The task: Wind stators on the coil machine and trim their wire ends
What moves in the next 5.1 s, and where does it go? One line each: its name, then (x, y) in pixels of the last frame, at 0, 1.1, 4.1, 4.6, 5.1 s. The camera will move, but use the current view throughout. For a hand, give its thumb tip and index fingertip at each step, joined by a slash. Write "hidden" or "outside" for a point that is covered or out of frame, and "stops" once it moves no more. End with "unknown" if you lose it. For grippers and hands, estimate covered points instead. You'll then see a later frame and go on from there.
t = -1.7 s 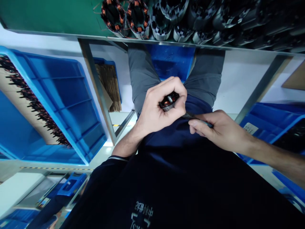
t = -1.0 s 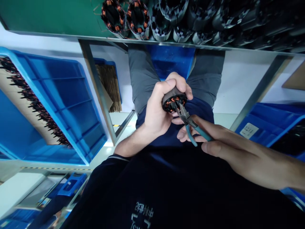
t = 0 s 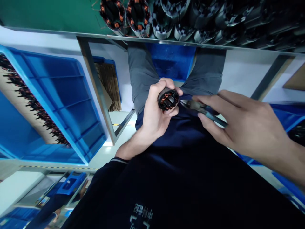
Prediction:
motor stator with metal core: (168, 99) hidden hidden (165, 73) (193, 103)
teal-handled cutting pliers: (203, 109) outside hidden outside outside
thin metal pick tool: hidden hidden hidden (248, 137) (263, 116)
right hand: (201, 115)/(195, 99) outside unknown

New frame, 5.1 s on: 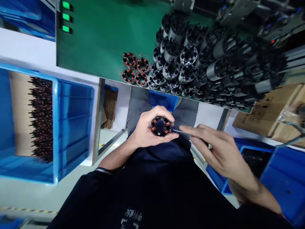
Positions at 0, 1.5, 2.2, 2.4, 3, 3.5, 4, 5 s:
motor stator with metal core: (161, 126) (155, 133) (162, 133) (163, 130) (152, 102) (147, 106) (157, 120) (161, 128)
thin metal pick tool: (191, 135) (173, 144) (172, 136) (173, 134) (172, 105) (173, 112) (175, 130) (178, 140)
left hand: (180, 145)/(173, 123) (171, 156)/(164, 132) (172, 144)/(162, 135) (164, 137)/(164, 133) (162, 105)/(155, 102) (147, 109)/(151, 104) (169, 137)/(169, 116) (176, 148)/(170, 125)
right hand: (192, 140)/(178, 130) (174, 145)/(162, 139) (162, 141)/(166, 140) (163, 135)/(167, 136) (171, 106)/(171, 105) (173, 105)/(173, 99) (181, 137)/(173, 128) (172, 142)/(166, 139)

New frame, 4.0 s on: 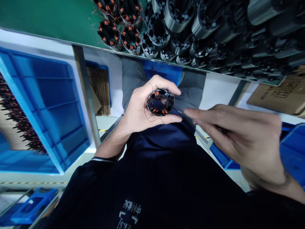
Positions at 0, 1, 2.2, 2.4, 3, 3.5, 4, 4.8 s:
motor stator with metal core: (161, 102) (166, 114) (164, 94) (151, 78) (143, 91) (151, 103) (157, 108) (158, 112)
thin metal pick tool: (188, 115) (191, 129) (180, 97) (180, 86) (183, 92) (188, 101) (179, 119) (180, 124)
left hand: (179, 125)/(178, 95) (189, 139)/(179, 108) (168, 101)/(168, 97) (161, 84)/(156, 78) (154, 106)/(150, 84) (173, 118)/(163, 92) (183, 123)/(173, 106) (180, 131)/(171, 109)
right hand: (196, 124)/(186, 113) (183, 131)/(175, 128) (175, 96)/(179, 102) (176, 85)/(176, 88) (177, 76)/(174, 74) (190, 108)/(180, 99) (185, 129)/(174, 118) (175, 127)/(168, 125)

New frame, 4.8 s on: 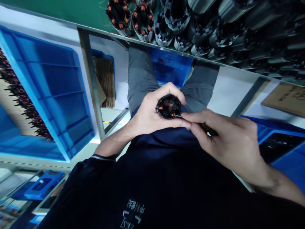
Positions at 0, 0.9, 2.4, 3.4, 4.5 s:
motor stator with metal core: (169, 107) (177, 107) (166, 87) (179, 99) (179, 101)
thin metal pick tool: (193, 122) (184, 112) hidden (199, 115) (190, 107)
left hand: (194, 130)/(183, 105) (180, 108)/(176, 108) (187, 105)/(173, 69) (211, 146)/(215, 106) (198, 123)/(188, 100)
right hand: (186, 125)/(179, 122) (174, 118)/(182, 117) (190, 78)/(185, 71) (203, 130)/(199, 113) (179, 111)/(180, 109)

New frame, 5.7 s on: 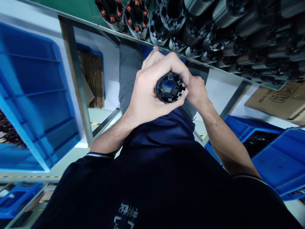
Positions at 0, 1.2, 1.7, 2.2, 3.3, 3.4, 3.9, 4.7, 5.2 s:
motor stator with metal core: (170, 88) (175, 93) (177, 104) (181, 115) (160, 103) (160, 103) (170, 101) (164, 116) (164, 114)
thin metal pick tool: hidden (205, 90) hidden hidden (204, 79) (201, 83) (208, 111) (191, 125) (189, 126)
left hand: (194, 94)/(184, 89) (198, 104)/(180, 82) (196, 130)/(185, 84) (203, 149)/(187, 98) (189, 125)/(162, 84) (185, 132)/(162, 85) (205, 139)/(192, 98) (190, 146)/(185, 116) (192, 144)/(181, 118)
right hand: (182, 84)/(179, 78) (192, 93)/(190, 91) (183, 93)/(174, 114) unknown

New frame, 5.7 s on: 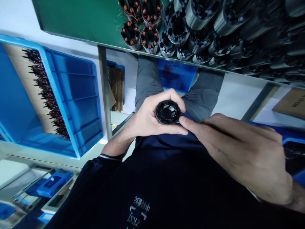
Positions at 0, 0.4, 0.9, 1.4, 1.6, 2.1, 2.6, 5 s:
motor stator with metal core: (168, 113) (172, 122) (176, 119) (180, 121) (179, 116) (171, 109) (144, 100) hidden
thin metal pick tool: (188, 126) (191, 132) (193, 127) (192, 121) (192, 118) (195, 117) (182, 87) hidden
black plastic stator end cap: (168, 113) (172, 121) (178, 117) (190, 119) (188, 113) (179, 110) (182, 91) hidden
left hand: (188, 147)/(183, 115) (180, 157)/(188, 120) (185, 153)/(183, 96) (187, 148)/(183, 119) (186, 140)/(180, 122) (170, 121)/(170, 104) (138, 89)/(150, 95) unknown
right hand: (200, 129)/(181, 123) (182, 135)/(177, 126) (178, 130)/(177, 125) (184, 135)/(185, 128) (185, 129)/(184, 122) (176, 120)/(181, 121) (181, 92)/(180, 92) unknown

